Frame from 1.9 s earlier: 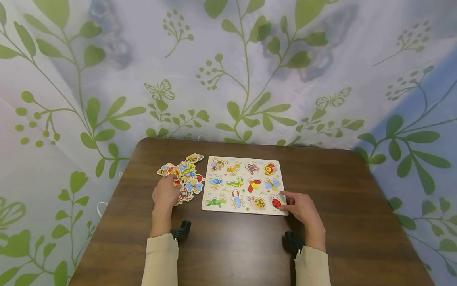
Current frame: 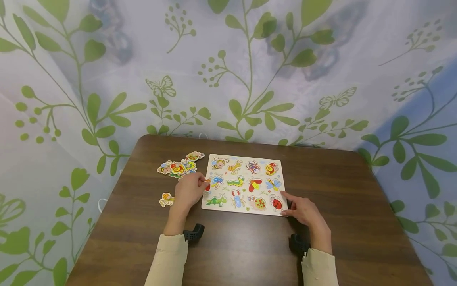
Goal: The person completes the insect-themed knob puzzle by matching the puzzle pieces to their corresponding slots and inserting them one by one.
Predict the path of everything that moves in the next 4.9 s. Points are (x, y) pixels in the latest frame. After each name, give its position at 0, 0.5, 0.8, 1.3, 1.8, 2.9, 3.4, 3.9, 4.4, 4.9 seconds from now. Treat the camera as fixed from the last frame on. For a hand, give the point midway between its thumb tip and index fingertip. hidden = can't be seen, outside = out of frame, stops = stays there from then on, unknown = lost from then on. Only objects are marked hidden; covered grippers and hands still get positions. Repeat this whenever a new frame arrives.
red-winged firefly puzzle piece: (207, 186) (239, 186) (252, 185) (256, 185) (258, 184) hidden (254, 187) stops
left hand: (209, 184) (241, 186) (251, 184) (258, 184) (260, 184) (258, 185) (256, 186) (223, 169) (180, 166) (177, 168)

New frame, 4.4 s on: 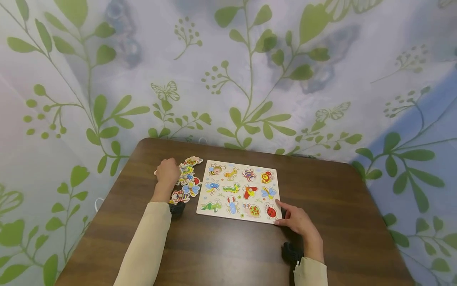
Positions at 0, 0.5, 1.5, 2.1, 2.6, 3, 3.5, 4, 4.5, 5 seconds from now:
red and yellow bug puzzle piece: (176, 170) (177, 168) (257, 172) (271, 177) (271, 177) (267, 176) stops
green caterpillar puzzle piece: (188, 169) (188, 169) (188, 169) (188, 169) (188, 169) (188, 169) (188, 169) (188, 168) (188, 167) (205, 170)
left hand: (179, 168) (176, 170) (258, 174) (272, 177) (272, 177) (266, 173) (244, 168) (195, 170) (185, 172) (205, 173)

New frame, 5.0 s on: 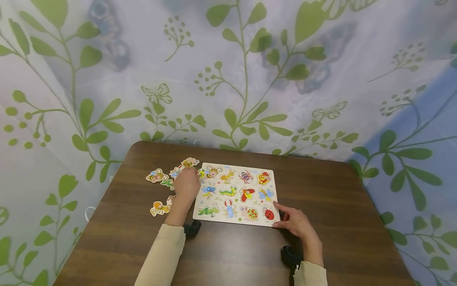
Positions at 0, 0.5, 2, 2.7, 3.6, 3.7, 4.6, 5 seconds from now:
green caterpillar puzzle piece: (201, 173) (230, 187) (228, 192) stops
snail puzzle piece: (189, 163) (189, 163) (189, 163) (192, 163) (213, 169) (221, 173) (253, 213) (253, 213)
left hand: (201, 176) (229, 189) (197, 164) (189, 164) (216, 172) (223, 175) (256, 212) (256, 213)

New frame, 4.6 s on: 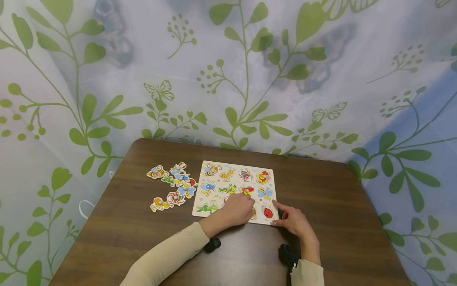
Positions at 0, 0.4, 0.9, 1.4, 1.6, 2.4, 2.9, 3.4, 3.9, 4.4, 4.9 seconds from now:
blue dragonfly puzzle piece: (184, 178) (184, 178) (184, 178) (184, 178) (185, 178) (187, 178) (208, 185) (211, 187) stops
left hand: (255, 210) (255, 211) (249, 209) (221, 187) (204, 181) (186, 176) (207, 183) (211, 187) (210, 188) (193, 178) (194, 179)

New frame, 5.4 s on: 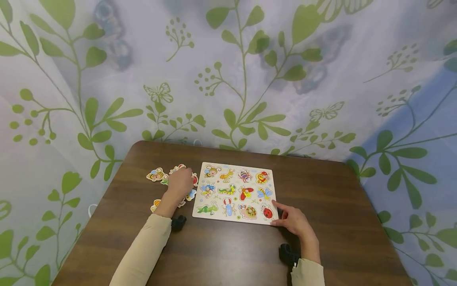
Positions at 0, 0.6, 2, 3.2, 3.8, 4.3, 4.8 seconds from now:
red ladybug puzzle piece: (194, 180) (230, 188) (269, 212) stops
blue butterfly puzzle piece: (191, 194) (191, 194) (191, 194) (191, 194) (191, 194) (190, 189) (220, 190)
left hand: (194, 179) (230, 188) (273, 209) (233, 194) (187, 191) (190, 188) (224, 187)

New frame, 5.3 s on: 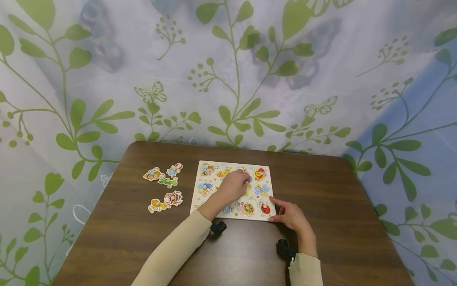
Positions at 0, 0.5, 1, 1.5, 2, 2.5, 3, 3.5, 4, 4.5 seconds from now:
blue butterfly puzzle piece: (248, 186) (265, 189) (265, 191) (265, 190) (261, 189) stops
blue stag beetle puzzle piece: (174, 170) (174, 170) (174, 170) (174, 170) (174, 170) (176, 169) (179, 169) (212, 186) (227, 206) (227, 207)
left hand: (252, 183) (267, 189) (268, 191) (267, 190) (237, 180) (188, 167) (181, 169) (216, 188) (229, 203) (231, 205)

